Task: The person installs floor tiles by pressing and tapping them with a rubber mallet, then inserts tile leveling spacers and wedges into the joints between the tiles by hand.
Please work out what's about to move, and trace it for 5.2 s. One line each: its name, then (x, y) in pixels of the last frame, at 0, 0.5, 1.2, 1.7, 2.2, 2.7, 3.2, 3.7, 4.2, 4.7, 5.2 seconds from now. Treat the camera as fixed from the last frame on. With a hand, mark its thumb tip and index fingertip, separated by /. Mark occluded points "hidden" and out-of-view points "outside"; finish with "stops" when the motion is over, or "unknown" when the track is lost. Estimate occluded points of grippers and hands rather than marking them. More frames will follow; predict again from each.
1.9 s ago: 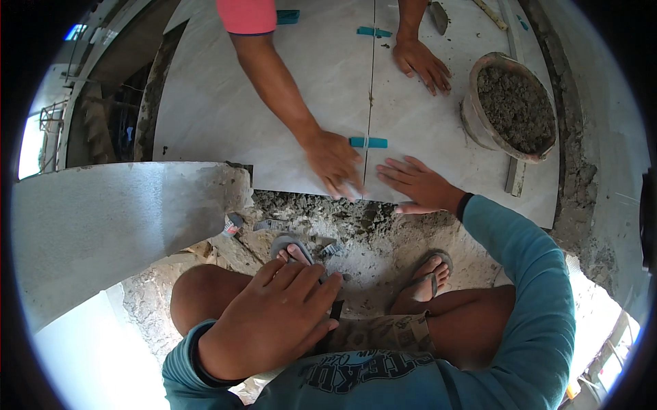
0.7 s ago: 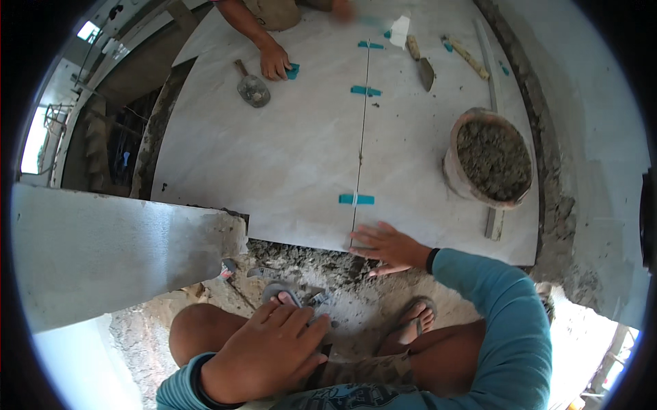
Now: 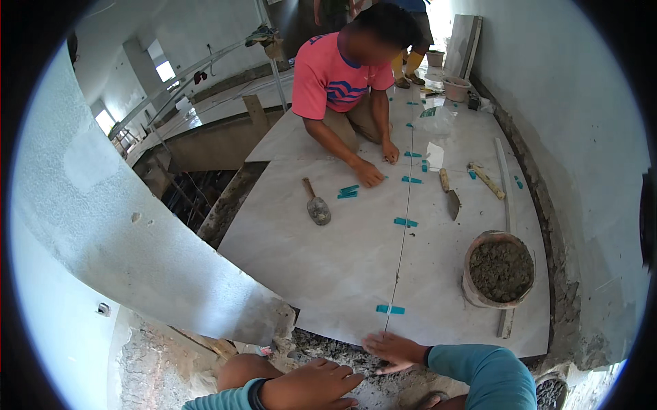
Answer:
left hand: (353, 404)/(361, 379) outside/(356, 383) outside/(354, 383) outside/(353, 385) (349, 409)/(357, 381) (345, 395)/(366, 376) (354, 399)/(361, 372) (357, 392)/(371, 371) (149, 188)/(199, 181) (111, 233)/(135, 261) (107, 220)/(126, 245)
right hand: (377, 371)/(364, 346) (386, 375)/(371, 349) (395, 380)/(377, 352) (369, 336)/(366, 328) (418, 297)/(420, 274) (411, 299)/(415, 276) (415, 301)/(417, 278) (414, 303)/(417, 280) (421, 318)/(425, 301) (391, 398)/(392, 371) (399, 397)/(398, 385)

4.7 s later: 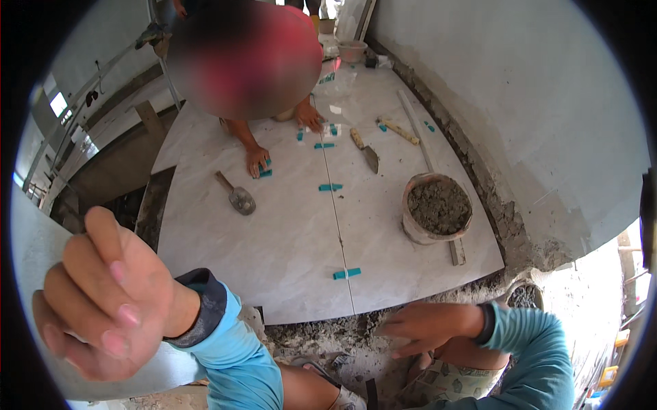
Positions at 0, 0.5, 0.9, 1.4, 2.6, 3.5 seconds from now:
left hand: (58, 321)/(100, 344) (46, 303)/(78, 324) (39, 313)/(78, 334) unknown
right hand: (395, 352)/(380, 328) (398, 348)/(390, 338) (409, 363)/(407, 355) (407, 371)/(411, 359) (396, 369)/(398, 351) (395, 367)/(393, 349)

